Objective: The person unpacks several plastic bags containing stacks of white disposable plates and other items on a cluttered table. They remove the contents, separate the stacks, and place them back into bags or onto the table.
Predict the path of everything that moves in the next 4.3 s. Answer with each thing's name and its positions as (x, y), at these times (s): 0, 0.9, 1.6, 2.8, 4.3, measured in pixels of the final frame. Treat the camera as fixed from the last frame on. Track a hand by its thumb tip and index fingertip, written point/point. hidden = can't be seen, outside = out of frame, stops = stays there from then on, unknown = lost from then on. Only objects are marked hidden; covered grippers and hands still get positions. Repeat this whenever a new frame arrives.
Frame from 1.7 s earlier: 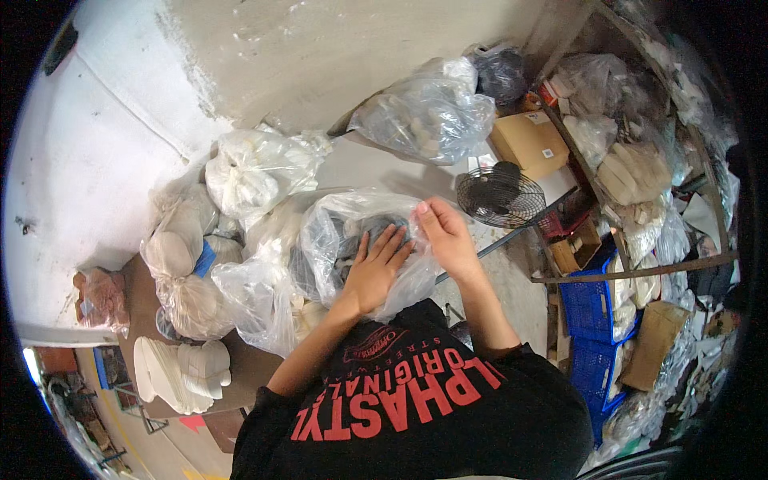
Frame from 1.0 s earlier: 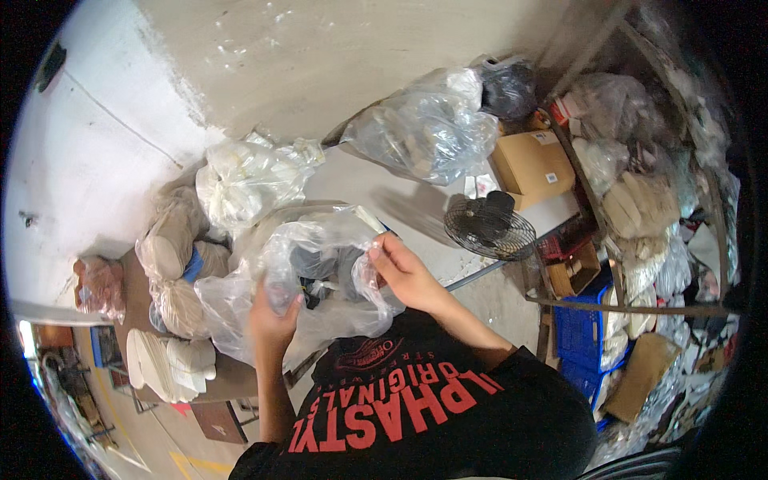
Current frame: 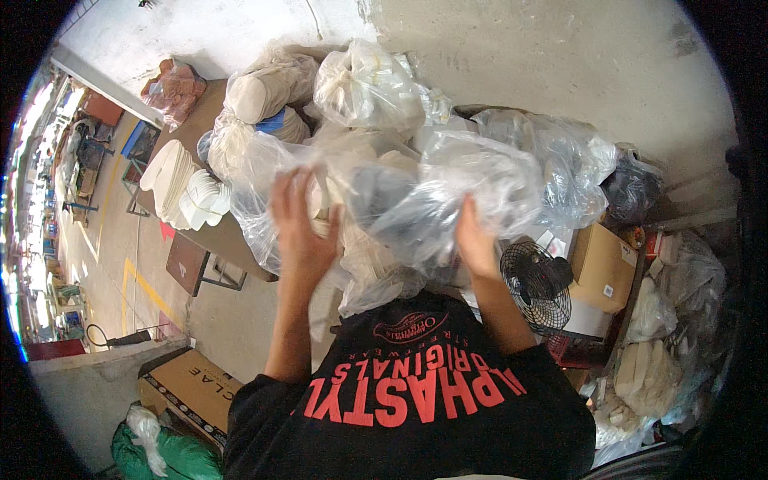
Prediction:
clear bag of dark gray pieces: (426, 210) (353, 234) (291, 237) (317, 206) (317, 206)
large translucent carrier bag with white stacks: (324, 216) (365, 219) (355, 219) (349, 220) (335, 215)
clear bag of assorted gray and white bundles: (554, 162) (554, 162) (554, 162) (539, 163) (522, 167)
left hand: (336, 214)/(314, 177) (221, 363)/(298, 220) (207, 206)/(256, 142) (244, 234)/(252, 226) (460, 180)/(471, 150)
right hand: (460, 199)/(463, 183) (342, 185)/(346, 160) (295, 142)/(277, 148) (574, 184)/(583, 188) (527, 198)/(538, 198)

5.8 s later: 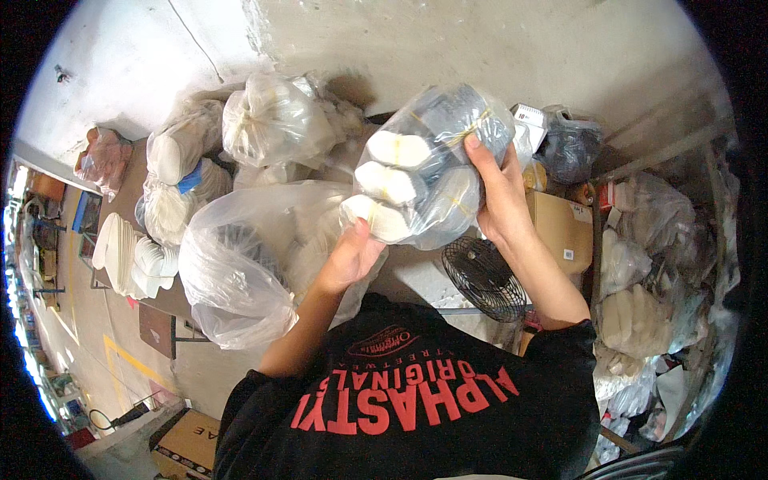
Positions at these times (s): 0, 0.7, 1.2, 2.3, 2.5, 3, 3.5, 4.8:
small clear bag of rubber-banded gray and white stacks: (430, 168) (437, 217) (415, 231) (407, 243) (405, 246) (396, 246) (376, 265) (373, 241)
left hand: (354, 224)/(382, 186) (412, 336)/(358, 204) (308, 289)/(339, 216) (344, 264)/(355, 228) (331, 269)/(353, 233) (373, 304)/(340, 234) (261, 282)/(313, 246) (299, 262)/(363, 259)
right hand: (468, 140)/(480, 126) (507, 188)/(486, 166) (513, 245)/(504, 178) (468, 219)/(434, 210) (460, 222)/(424, 214) (452, 223)/(419, 218) (489, 280)/(465, 230) (435, 268)/(446, 215)

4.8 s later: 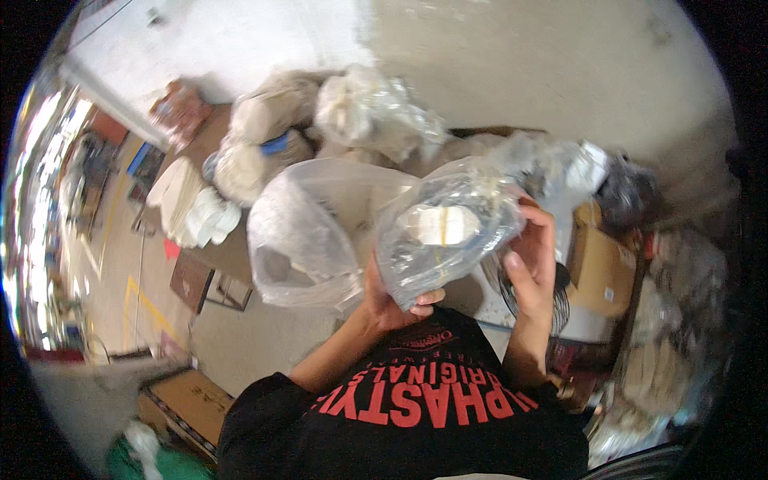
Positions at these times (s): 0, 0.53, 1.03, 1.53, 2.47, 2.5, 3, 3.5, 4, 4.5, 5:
large translucent carrier bag with white stacks: (330, 230) (330, 230) (330, 230) (370, 230) (371, 217) (368, 215) (359, 227) (344, 235) (259, 254) (308, 223) (298, 239)
clear bag of assorted gray and white bundles: (540, 168) (540, 168) (540, 168) (540, 168) (510, 176) (510, 172) (531, 149) (551, 179) (336, 236) (251, 212) (296, 251)
small clear bag of rubber-banded gray and white stacks: (446, 228) (231, 132) (200, 141) stops
left hand: (374, 232)/(437, 240) (183, 194)/(223, 150) (221, 180)/(218, 171) (239, 297)/(258, 280) (263, 245)/(263, 206) (275, 247)/(275, 207) (386, 268)/(390, 245) (327, 251)/(342, 242) (208, 280)/(215, 216) (273, 261)/(262, 221) (210, 246)/(223, 234)
right hand: (504, 252)/(520, 208) (458, 234)/(450, 226) (438, 266)/(434, 261) (491, 256)/(488, 222) (567, 164)/(567, 163) (567, 159)/(563, 161) (600, 99)/(595, 97) (713, 100)/(694, 88) (491, 163)/(556, 82) (180, 279)/(183, 268) (358, 210)/(353, 210)

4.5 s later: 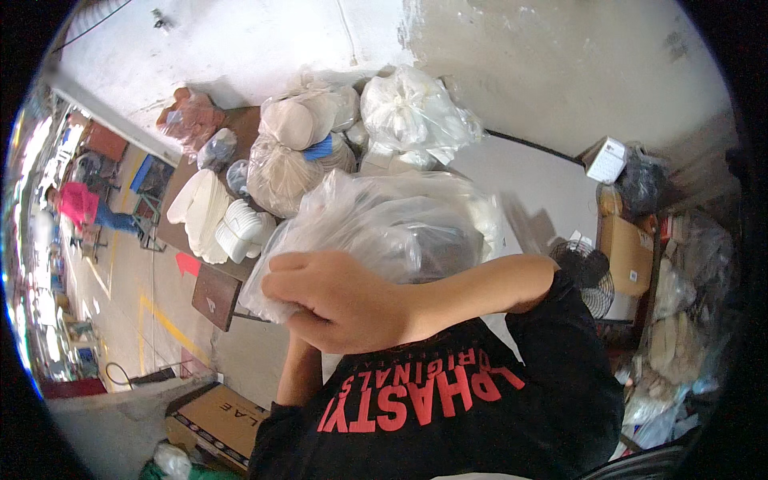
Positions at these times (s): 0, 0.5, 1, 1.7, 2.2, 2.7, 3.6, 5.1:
large translucent carrier bag with white stacks: (390, 234) (365, 251) (367, 252) (365, 249) (366, 248) (382, 245) (487, 170) (544, 160)
clear bag of assorted gray and white bundles: (384, 234) (357, 260) (351, 263) (357, 261) (362, 258) (371, 243) (579, 137) (565, 150)
left hand: (353, 277)/(330, 234) (255, 263)/(271, 250) (257, 265)/(268, 245) (251, 261)/(276, 236) (256, 266)/(281, 238) (273, 260)/(298, 223) (275, 100)/(239, 58) (500, 203)/(513, 170)
right hand: (284, 320)/(286, 307) (429, 216)/(422, 216) (421, 274)/(415, 256) (520, 223)/(515, 223) (443, 261)/(452, 251) (437, 284)/(439, 298) (652, 74)/(651, 110) (588, 263)/(597, 247)

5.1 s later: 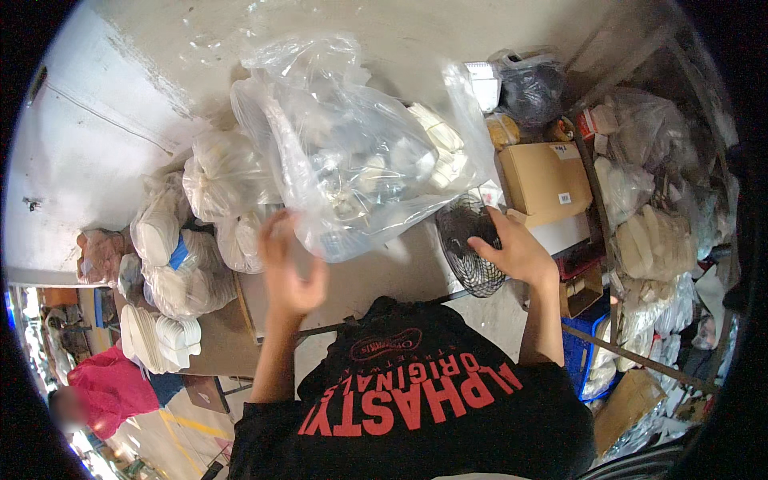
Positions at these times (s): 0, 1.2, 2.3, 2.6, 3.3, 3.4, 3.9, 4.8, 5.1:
large translucent carrier bag with white stacks: (360, 156) (366, 134) (379, 141) (343, 154) stops
clear bag of assorted gray and white bundles: (342, 156) (349, 122) (340, 137) stops
knotted clear bag of beige stacks: (654, 244) (654, 244) (654, 244) (654, 244) (641, 242) (644, 247) (642, 273) (351, 392) (295, 304)
left hand: (313, 248)/(302, 211) (347, 186)/(335, 146) (346, 189)/(349, 160) (434, 209)/(444, 192) (520, 228)/(527, 221) (514, 233)/(523, 224) (471, 278)/(487, 263) (314, 430)/(314, 324) (333, 358)/(322, 332)
right hand: (471, 244)/(485, 211) (453, 416)/(445, 405) (564, 363)/(569, 356) (630, 309)/(636, 304) (669, 222)/(673, 222) (670, 224)/(671, 226) (697, 260)/(691, 265) outside (252, 344)/(280, 345)

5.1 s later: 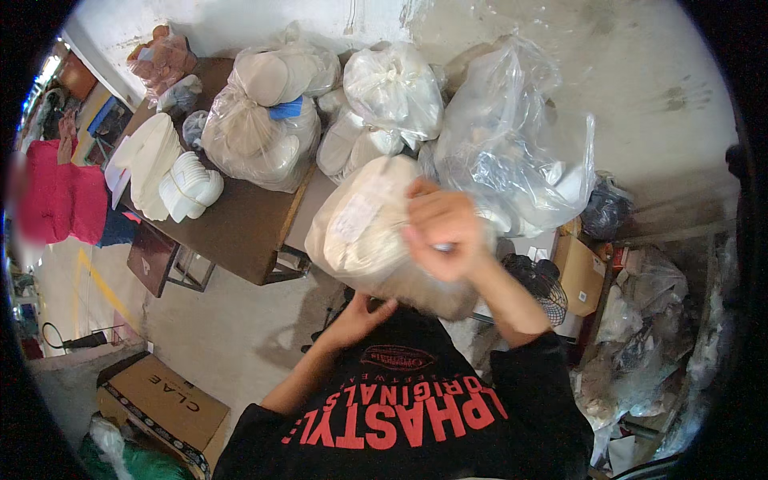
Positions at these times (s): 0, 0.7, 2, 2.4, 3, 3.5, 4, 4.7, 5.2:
left hand: (395, 304)/(383, 276) (401, 238)/(413, 211) (404, 225)/(405, 212) (402, 229)/(402, 220) (395, 230)/(402, 224) (403, 235)/(411, 223) (404, 224)/(408, 217) stops
right hand: (407, 233)/(442, 251) (425, 244)/(429, 234) (441, 219)/(450, 230) (410, 235)/(424, 244) (422, 267)/(441, 284) (432, 255)/(439, 259) (416, 242)/(423, 228) (416, 240)/(418, 223) (418, 236)/(422, 225)

